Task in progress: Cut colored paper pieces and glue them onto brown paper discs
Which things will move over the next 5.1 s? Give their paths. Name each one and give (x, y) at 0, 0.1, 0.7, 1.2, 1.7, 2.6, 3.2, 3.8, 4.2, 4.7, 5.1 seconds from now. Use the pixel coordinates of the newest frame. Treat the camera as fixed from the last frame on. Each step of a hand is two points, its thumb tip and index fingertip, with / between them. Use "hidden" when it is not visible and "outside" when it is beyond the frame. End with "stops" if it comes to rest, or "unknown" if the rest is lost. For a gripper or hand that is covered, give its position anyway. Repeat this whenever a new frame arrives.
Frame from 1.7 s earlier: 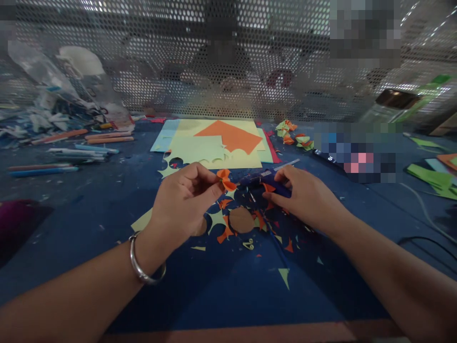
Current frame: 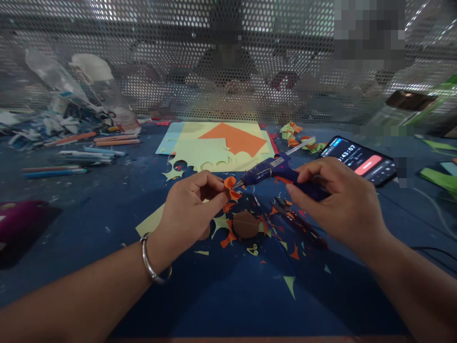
orange paper flower: (231, 188) (231, 188) (231, 188) (231, 189) (231, 189) (238, 192) (240, 196) (241, 195) (241, 196) (245, 201) (251, 210)
blue hot glue gun: (276, 171) (277, 172) (277, 171) (277, 171) (278, 168) (272, 180) stops
small pale green paper curl: (253, 251) (253, 251) (253, 251) (253, 251) (253, 251) (253, 251) (253, 251) (253, 251) (253, 253) (262, 219) (262, 217)
left hand: (232, 194)/(225, 194) (231, 194)/(225, 194) (231, 194)/(225, 194) (231, 194)/(225, 194) (232, 193)/(225, 194) (238, 198)/(233, 197) (238, 202)/(235, 201) (238, 201)/(234, 201) (239, 202)/(235, 201) (240, 209)/(239, 206) (242, 217)/(245, 219)
right hand: (294, 185)/(305, 186) (295, 184)/(305, 186) (296, 184)/(307, 187) (295, 183)/(306, 186) (298, 183)/(312, 190) (275, 192)/(285, 189) (264, 243)/(265, 248) (264, 238)/(268, 245) (261, 245)/(262, 252) (275, 217)/(270, 218) (274, 214)/(270, 215)

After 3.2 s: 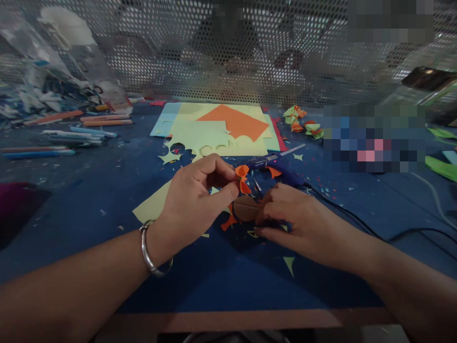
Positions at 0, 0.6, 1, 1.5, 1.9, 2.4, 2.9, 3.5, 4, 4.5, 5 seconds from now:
orange paper flower: (243, 178) (243, 178) (243, 178) (247, 184) (253, 193) (255, 195) (255, 196) (254, 189) stops
small pale green paper curl: (253, 233) (253, 233) (254, 235) (266, 201) (265, 199) (261, 199) (260, 200) (260, 191) (261, 191) (260, 195) (259, 195)
left hand: (240, 185)/(237, 183) (240, 184)/(236, 183) (241, 185)/(237, 183) (241, 192)/(241, 189) (244, 200)/(247, 202) (245, 201)/(249, 205) (244, 203)/(248, 207) (249, 195)/(246, 194) (252, 195)/(250, 195) (248, 197)/(251, 200) (245, 197)/(248, 202)
right hand: (265, 226)/(266, 231) (266, 221)/(269, 228) (262, 227)/(263, 235) (279, 199)/(274, 200) (278, 196)/(274, 197) (276, 199)/(271, 202) (275, 201)/(270, 201) (271, 199)/(266, 190) (270, 198)/(267, 189) (270, 199)/(271, 193) (274, 197)/(274, 198)

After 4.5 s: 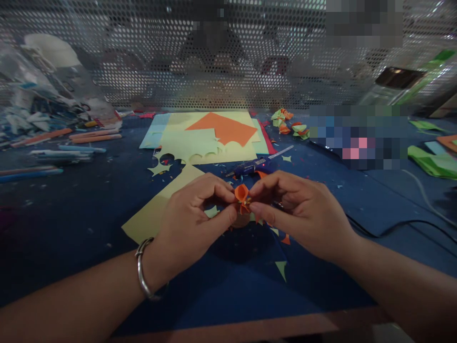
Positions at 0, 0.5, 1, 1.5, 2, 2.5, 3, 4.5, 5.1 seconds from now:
orange paper flower: (242, 198) (241, 199) (240, 197) (241, 198) (241, 200) (241, 201) (243, 202) (216, 175) (236, 173)
small pale green paper curl: (244, 203) (243, 202) (243, 202) (243, 203) (243, 204) (243, 205) hidden (221, 173) (239, 170)
left hand: (235, 205)/(237, 208) (232, 205)/(234, 210) (232, 205)/(234, 208) (233, 206)/(237, 209) (234, 206)/(235, 211) (232, 208)/(234, 214) (235, 209)/(237, 217) (212, 179)/(211, 177) (233, 172)/(232, 172)
right hand: (254, 205)/(255, 199) (258, 203)/(258, 205) (256, 207)/(254, 203) (253, 206)/(252, 204) (259, 204)/(257, 207) (260, 205)/(255, 209) (258, 208)/(256, 211) (263, 198)/(260, 201) (260, 200)/(257, 204)

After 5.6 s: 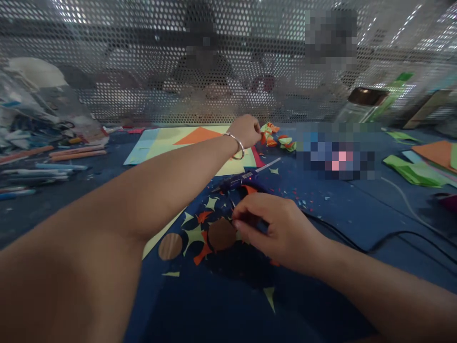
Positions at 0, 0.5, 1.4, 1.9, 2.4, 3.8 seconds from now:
orange paper flower: (263, 133) (256, 144) stops
large brown paper disc: (222, 234) (222, 234) (222, 234) (234, 242) (233, 246) (226, 245)
left hand: (258, 138)/(261, 138) (239, 157)/(239, 158) (231, 260)/(225, 236) (231, 250)/(231, 229) (188, 159)/(190, 140) unknown
right hand: (244, 220)/(240, 224) (246, 220)/(245, 224) (244, 235)/(243, 237) (247, 237)/(249, 241) (244, 236)/(250, 240) (237, 238)/(244, 238)

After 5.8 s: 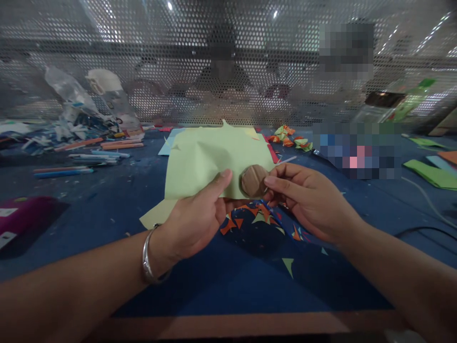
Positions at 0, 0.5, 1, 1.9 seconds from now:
large brown paper disc: (255, 181) (252, 189) (248, 195) (248, 197)
left hand: (241, 169)/(246, 154) (236, 166)/(231, 146) (246, 176)/(241, 159) (256, 189)/(251, 186)
right hand: (265, 178)/(272, 185) (263, 187)/(271, 189) (258, 190)/(270, 194) (255, 197)/(268, 196)

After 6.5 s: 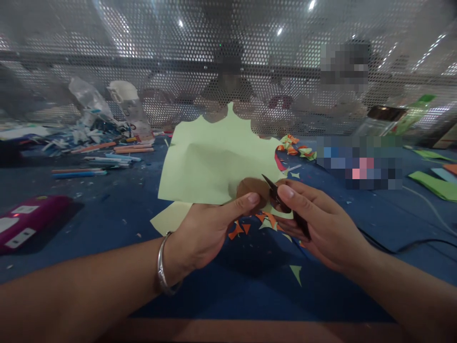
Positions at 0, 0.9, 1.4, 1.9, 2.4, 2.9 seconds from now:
large brown paper disc: (253, 194) (249, 195) (249, 197) (251, 197) (250, 198) (236, 182)
light green paper sheet with scalloped edge: (218, 160) (225, 148) (231, 144) (236, 144) (244, 145) (236, 164)
left hand: (268, 190)/(267, 191) (267, 193)/(268, 190) (265, 196)/(265, 197) (268, 195)/(269, 204) (268, 197)/(271, 196) (248, 184)/(248, 181)
right hand: (278, 185)/(278, 205) (275, 187)/(287, 210) (274, 189)/(289, 213) (274, 189)/(282, 210) (272, 186)/(290, 214) (279, 183)/(281, 211)

